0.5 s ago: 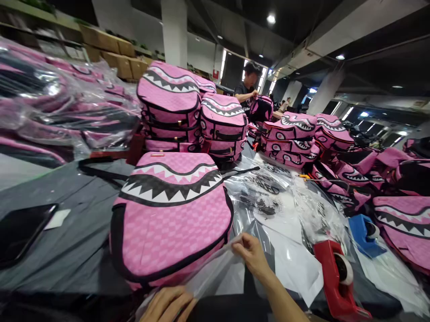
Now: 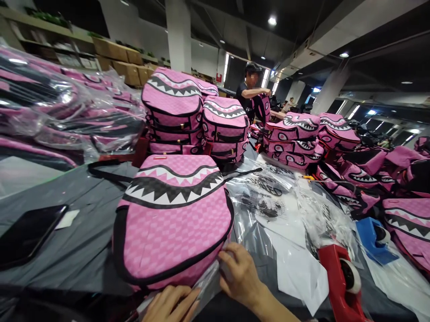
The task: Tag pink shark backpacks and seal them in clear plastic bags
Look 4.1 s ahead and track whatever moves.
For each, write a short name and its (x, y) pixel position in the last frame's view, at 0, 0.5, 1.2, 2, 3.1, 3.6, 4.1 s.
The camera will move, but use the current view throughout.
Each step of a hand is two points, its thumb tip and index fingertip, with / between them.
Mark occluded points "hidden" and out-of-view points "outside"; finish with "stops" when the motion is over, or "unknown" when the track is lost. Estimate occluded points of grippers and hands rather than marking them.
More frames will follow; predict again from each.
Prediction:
white tissue wrapping sheet: (207, 284) (184, 294) (194, 293) (202, 293) (190, 299) (199, 292) (203, 294)
right hand: (224, 271)/(218, 258) (222, 265)/(217, 259) (219, 264)/(217, 268) (218, 276)/(221, 270) (212, 268)/(213, 270) (224, 272)/(230, 251) (231, 271)/(232, 280)

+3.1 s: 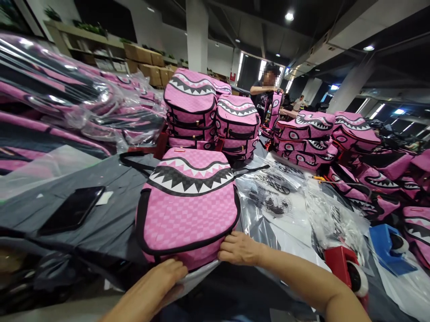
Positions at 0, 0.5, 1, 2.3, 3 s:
white tissue wrapping sheet: (198, 276) (206, 270) (210, 274) (200, 277) (197, 278)
right hand: (219, 252)/(220, 254) (229, 256)/(235, 238) (235, 256)/(236, 265) (221, 270)/(221, 266) (217, 264)/(221, 264)

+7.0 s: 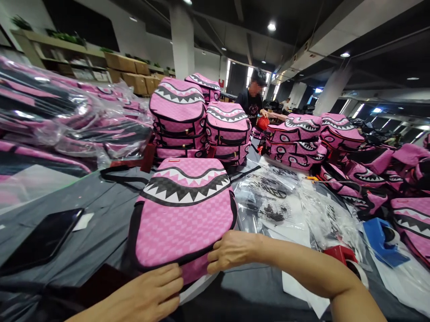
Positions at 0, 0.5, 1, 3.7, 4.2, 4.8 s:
pink shark backpack: (184, 215) (183, 218) (181, 217) hidden (192, 204) (186, 207)
white tissue wrapping sheet: (198, 286) (198, 289) (213, 274) hidden (229, 256) (229, 256)
right hand: (214, 264)/(214, 269) (222, 271)/(221, 269) (224, 258)/(223, 262) (379, 313)/outside (280, 294)/(272, 305) (228, 271)/(221, 277)

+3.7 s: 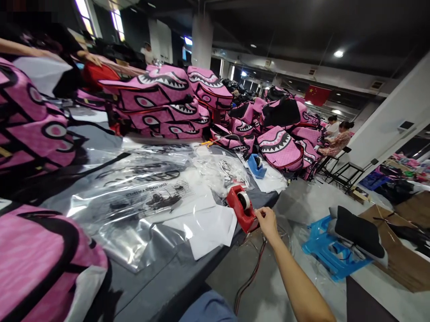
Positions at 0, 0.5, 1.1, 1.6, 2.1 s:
white tissue wrapping sheet: hidden (71, 321) (71, 321) (76, 311) (76, 314)
right hand: (255, 210)/(257, 217) (175, 278)/(178, 288) outside outside outside

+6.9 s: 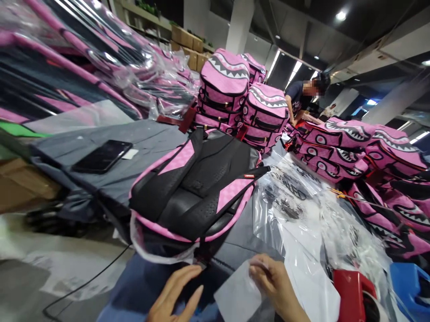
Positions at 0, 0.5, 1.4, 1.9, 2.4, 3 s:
white tissue wrapping sheet: (240, 293) (243, 292) (206, 257) (213, 256) (195, 256) (205, 258)
left hand: (195, 289)/(201, 270) (211, 257)/(206, 274) (199, 263)/(195, 258) (202, 254)/(200, 251) (200, 256)/(197, 255) (205, 252)/(199, 251)
right hand: (249, 268)/(251, 280) (248, 273)/(248, 283) (209, 253)/(207, 252) (217, 238)/(215, 246) (201, 253)/(198, 256) (205, 257)/(203, 250)

